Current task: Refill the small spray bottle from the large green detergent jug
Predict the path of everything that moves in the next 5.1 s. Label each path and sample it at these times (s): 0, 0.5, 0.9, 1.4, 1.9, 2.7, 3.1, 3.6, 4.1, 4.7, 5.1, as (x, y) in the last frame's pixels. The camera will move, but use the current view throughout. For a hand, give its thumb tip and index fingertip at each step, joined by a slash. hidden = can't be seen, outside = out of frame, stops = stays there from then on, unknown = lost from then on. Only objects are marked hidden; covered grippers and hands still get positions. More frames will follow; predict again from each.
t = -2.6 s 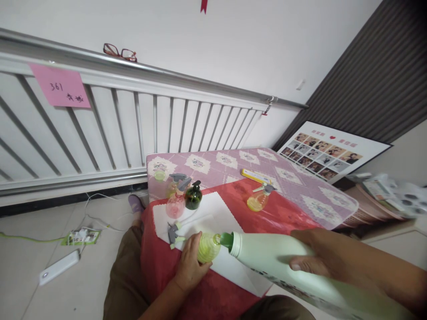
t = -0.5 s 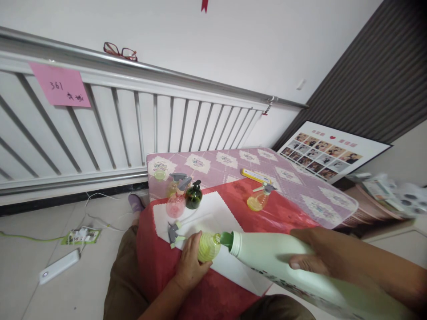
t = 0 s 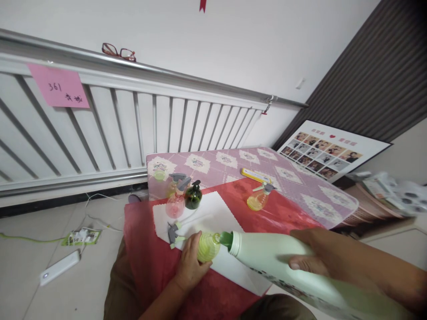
large pale green detergent jug: (288, 264) (332, 271) (325, 233) (271, 215) (281, 250) stops
left hand: (206, 261)/(199, 233) (204, 260)/(198, 233) (203, 259)/(197, 234) (203, 260)/(194, 232) (205, 260)/(196, 231) (201, 256)/(195, 235) (195, 255)/(193, 237) (176, 244)/(171, 218) (177, 246)/(174, 220) (174, 248)/(173, 221) (172, 245)/(175, 216)
right hand: (287, 258)/(293, 260) (303, 249)/(299, 243) (268, 221)/(266, 215) (243, 218)/(245, 215) (234, 265)/(235, 256) (213, 275)/(210, 267) (213, 274)/(210, 268) (214, 275)/(209, 268) (214, 276)/(210, 269) (214, 277)/(210, 269) (229, 271)/(225, 264)

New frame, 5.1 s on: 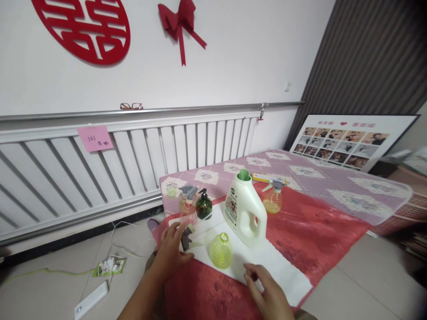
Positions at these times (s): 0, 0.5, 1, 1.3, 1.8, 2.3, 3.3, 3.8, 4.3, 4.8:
grey and light green trigger spray head: (186, 236) (206, 221) (218, 211) (230, 189) (239, 192) (233, 207) (223, 230) stops
left hand: (187, 252)/(186, 223) (203, 241)/(213, 210) (208, 232)/(223, 204) (203, 230)/(192, 205) (223, 266)/(210, 235) (225, 266)/(213, 236) stops
right hand: (246, 272)/(242, 266) (221, 225)/(213, 208) (225, 214)/(218, 207) (234, 195)/(231, 190) (235, 196)/(233, 189) (229, 211)/(227, 205) (222, 235)/(218, 227) (222, 238)/(218, 231) (221, 240)/(218, 231) (217, 239)/(225, 237)

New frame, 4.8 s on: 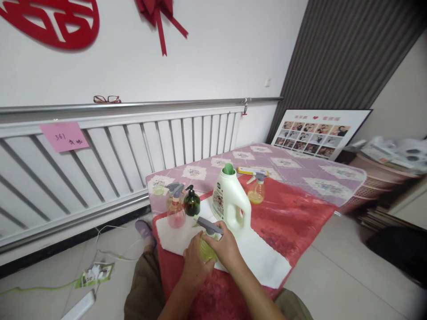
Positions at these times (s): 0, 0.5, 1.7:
left hand: (210, 258)/(202, 233) (211, 259)/(203, 233) (215, 236)/(211, 229)

